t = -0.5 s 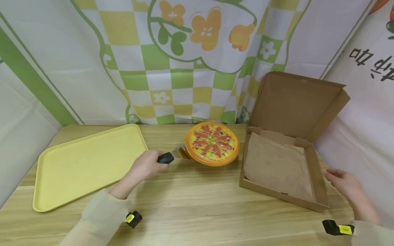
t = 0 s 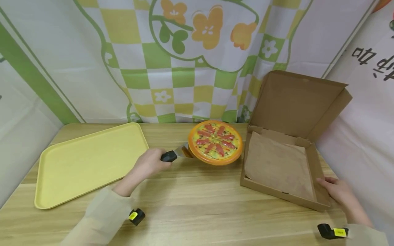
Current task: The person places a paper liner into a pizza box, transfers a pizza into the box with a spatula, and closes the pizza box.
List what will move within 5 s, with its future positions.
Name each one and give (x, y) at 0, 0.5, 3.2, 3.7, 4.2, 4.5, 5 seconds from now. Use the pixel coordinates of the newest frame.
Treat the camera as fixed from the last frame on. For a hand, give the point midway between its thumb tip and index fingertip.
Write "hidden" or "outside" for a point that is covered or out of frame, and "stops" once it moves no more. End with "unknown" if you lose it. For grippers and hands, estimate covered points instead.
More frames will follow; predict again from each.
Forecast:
toy pizza with orange crust: (215, 142) (220, 143) (283, 150) (282, 154) (284, 158) (283, 159) (285, 161)
metal spatula with black handle: (179, 153) (183, 152) (246, 149) (248, 152) (252, 155) stops
left hand: (164, 162) (168, 161) (229, 155) (232, 156) (236, 157) (238, 158) (239, 159)

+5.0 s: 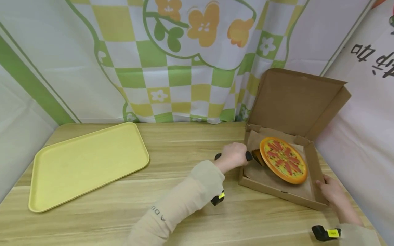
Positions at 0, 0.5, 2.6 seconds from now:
metal spatula with black handle: (252, 155) (253, 154) (248, 148)
left hand: (237, 159) (239, 154) (238, 137)

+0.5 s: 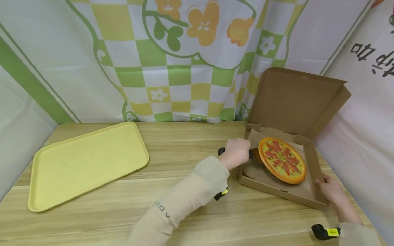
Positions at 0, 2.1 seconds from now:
left hand: (238, 154) (238, 136)

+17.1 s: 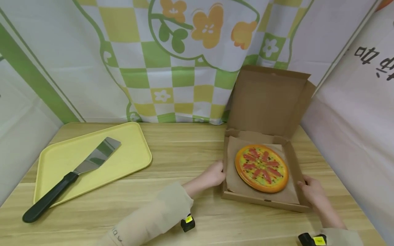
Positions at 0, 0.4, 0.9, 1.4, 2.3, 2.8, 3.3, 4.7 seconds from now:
toy pizza with orange crust: (262, 168) (255, 169) (251, 170) stops
brown paper liner: (240, 187) (232, 187) (226, 185) stops
left hand: (220, 169) (213, 169) (207, 163) (206, 164) (211, 141) (213, 125) (216, 117) (218, 120)
right hand: (291, 178) (284, 179) (279, 183) (280, 179) unknown

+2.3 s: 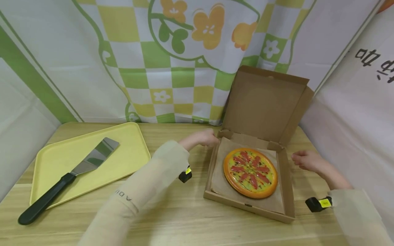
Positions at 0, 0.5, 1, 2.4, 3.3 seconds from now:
left hand: (210, 143) (213, 126) (215, 118) (218, 121) unknown

